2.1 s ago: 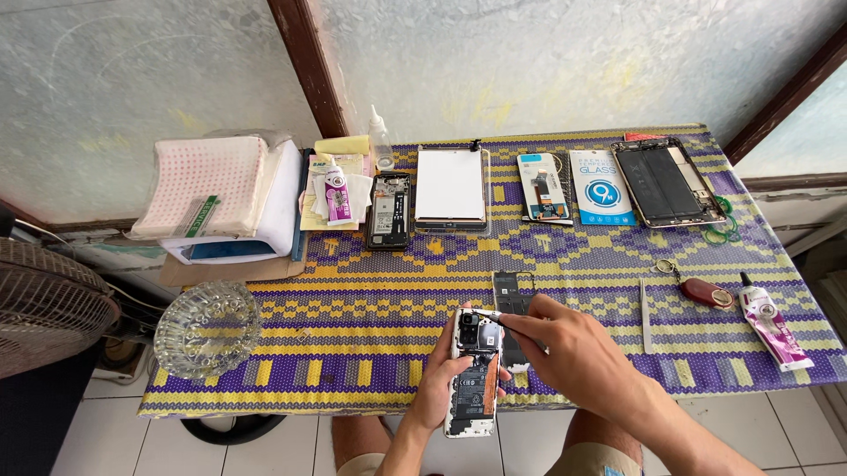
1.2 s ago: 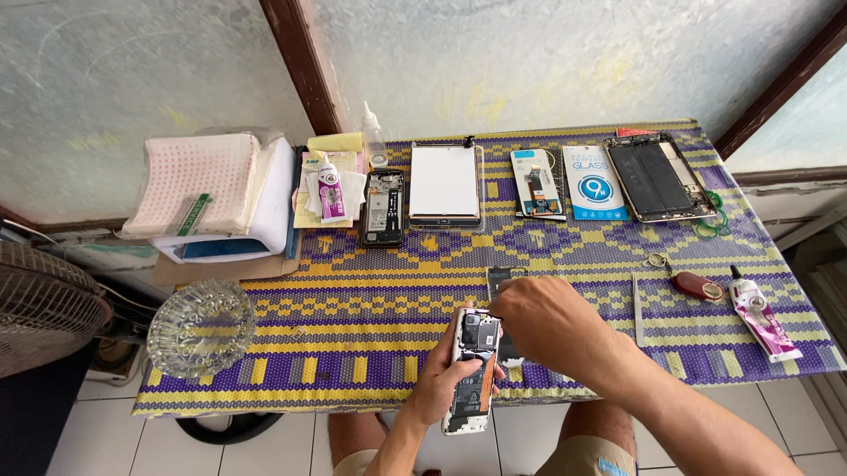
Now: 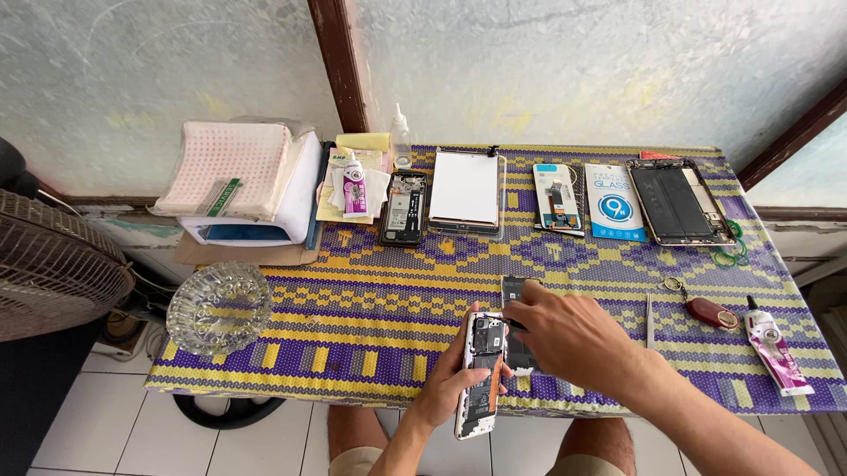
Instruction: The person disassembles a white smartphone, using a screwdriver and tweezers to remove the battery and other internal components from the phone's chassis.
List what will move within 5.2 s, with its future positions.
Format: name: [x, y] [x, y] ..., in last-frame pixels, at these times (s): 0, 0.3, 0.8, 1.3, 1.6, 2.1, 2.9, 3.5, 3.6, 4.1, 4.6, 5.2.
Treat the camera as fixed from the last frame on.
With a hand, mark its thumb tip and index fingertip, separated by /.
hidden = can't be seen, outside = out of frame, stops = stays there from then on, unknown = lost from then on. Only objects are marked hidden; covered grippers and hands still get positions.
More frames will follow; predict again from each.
small black screwdriver: [511, 323] [517, 323] [517, 329] [515, 330] [514, 330] [517, 330] [519, 330] [519, 328] [521, 328] [529, 328] [527, 334] [504, 330]
right hand: [512, 335]/[516, 326] [514, 342]/[498, 319] [512, 344]/[489, 333] [509, 343]/[484, 332] [508, 348]/[490, 335] [506, 340]/[493, 335] [511, 344]/[492, 337] [511, 340]/[490, 337] [519, 339]/[494, 337] [524, 338]/[511, 324] [524, 342]/[505, 331] [500, 344]/[535, 355]

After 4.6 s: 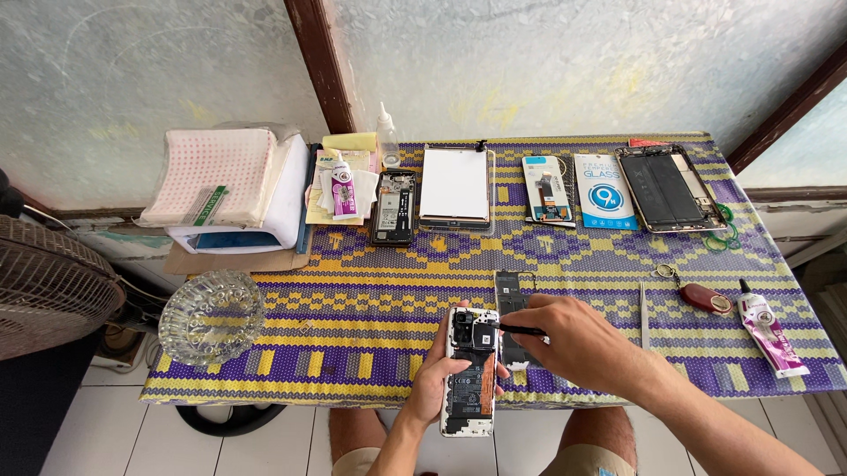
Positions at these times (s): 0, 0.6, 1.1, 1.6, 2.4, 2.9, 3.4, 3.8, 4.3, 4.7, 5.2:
small black screwdriver: [520, 329] [498, 326] [496, 322] [493, 323] [497, 323] stops
right hand: [517, 338]/[499, 327] [493, 340]/[529, 350] [495, 328]/[526, 346] [501, 330]/[509, 339] [499, 329]/[513, 336] [502, 334]/[524, 341] [503, 344]/[501, 320] [499, 331]/[517, 332] [504, 350]/[504, 324] [509, 333]/[515, 333] [506, 349]/[518, 335]

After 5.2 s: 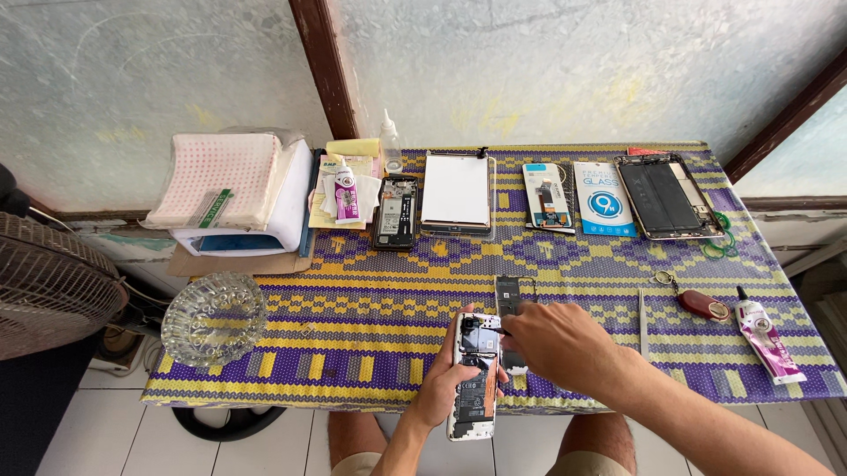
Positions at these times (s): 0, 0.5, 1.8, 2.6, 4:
small black screwdriver: [503, 331] [560, 306] [525, 332] [511, 324] [508, 321]
right hand: [507, 353]/[519, 340] [557, 318]/[546, 301] [525, 344]/[515, 330] [527, 336]/[525, 345] [510, 329]/[516, 319]

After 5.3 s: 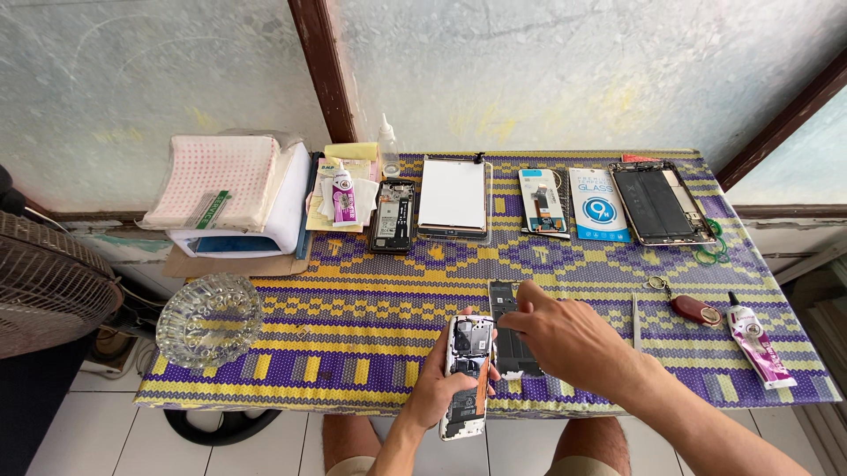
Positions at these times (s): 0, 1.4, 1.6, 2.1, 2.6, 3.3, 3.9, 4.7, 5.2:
small black screwdriver: [502, 325] [502, 324] [513, 316] [516, 303] [515, 299] [516, 323] [511, 327] stops
left hand: [476, 386]/[471, 315] [475, 386]/[469, 316] [473, 382]/[465, 314] [471, 379]/[459, 311] [470, 380]/[460, 312] [457, 375]/[451, 309] [469, 381]/[458, 311] stops
right hand: [515, 340]/[503, 326] [514, 338]/[526, 337] [516, 329]/[524, 322] [533, 320]/[510, 301] [545, 318]/[504, 293] [513, 337]/[507, 321] [512, 338]/[523, 352] [499, 336]/[505, 341] [508, 340]/[509, 337]

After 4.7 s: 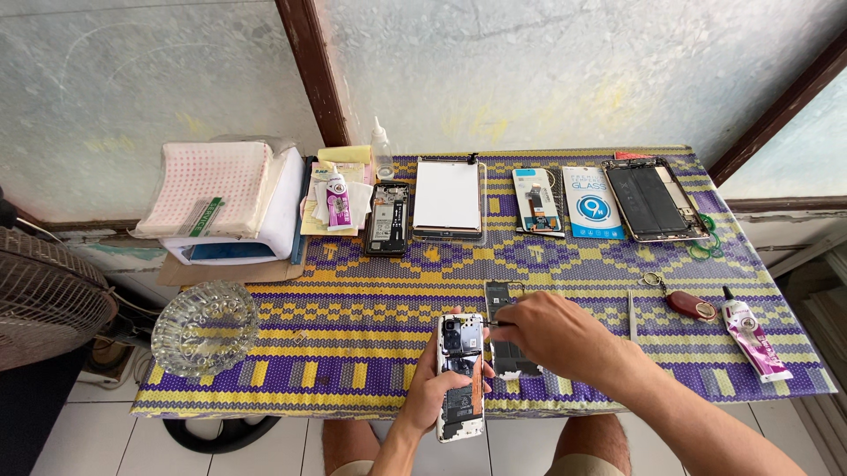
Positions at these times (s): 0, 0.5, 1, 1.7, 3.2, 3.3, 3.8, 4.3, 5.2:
small black screwdriver: [499, 325] [503, 327] [505, 328] [509, 330] [546, 350] [546, 347] [525, 323] hidden hidden
left hand: [469, 383]/[459, 315] [468, 382]/[460, 314] [470, 383]/[463, 315] [472, 385]/[466, 316] [475, 388]/[472, 319] [475, 386]/[472, 319] [466, 382]/[462, 315] [470, 381]/[459, 310] [447, 341]/[465, 314]
right hand: [496, 336]/[502, 341] [505, 340]/[506, 336] [511, 336]/[520, 341] [508, 350]/[510, 334] [511, 350]/[490, 346] [513, 349]/[490, 342] [515, 339]/[496, 325] [485, 358]/[472, 355] [477, 374]/[464, 353]

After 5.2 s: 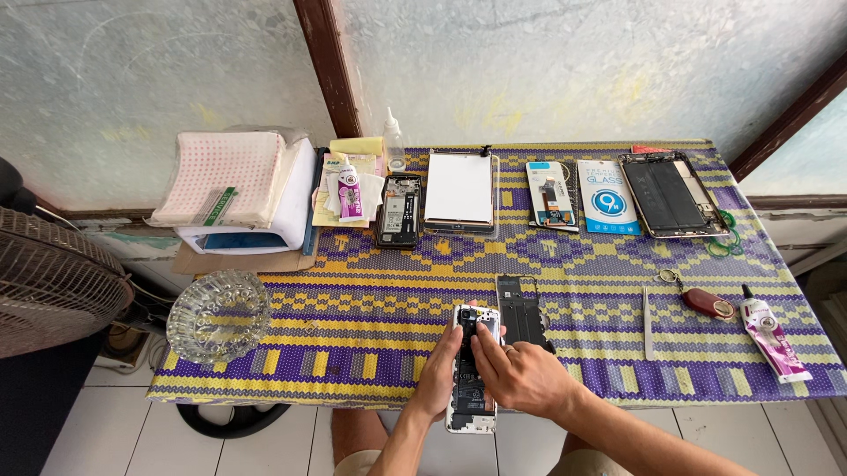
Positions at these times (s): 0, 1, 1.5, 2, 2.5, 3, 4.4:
left hand: [458, 337]/[476, 309] [460, 336]/[480, 307] [459, 336]/[478, 308] [454, 336]/[473, 307] [453, 339]/[473, 309] [458, 346]/[475, 313] [479, 356]/[506, 349]
right hand: [488, 370]/[475, 349] [478, 377]/[472, 350] [482, 366]/[473, 351] [484, 374]/[472, 350] [483, 363]/[467, 340] [476, 366]/[473, 342] [489, 340]/[486, 336]

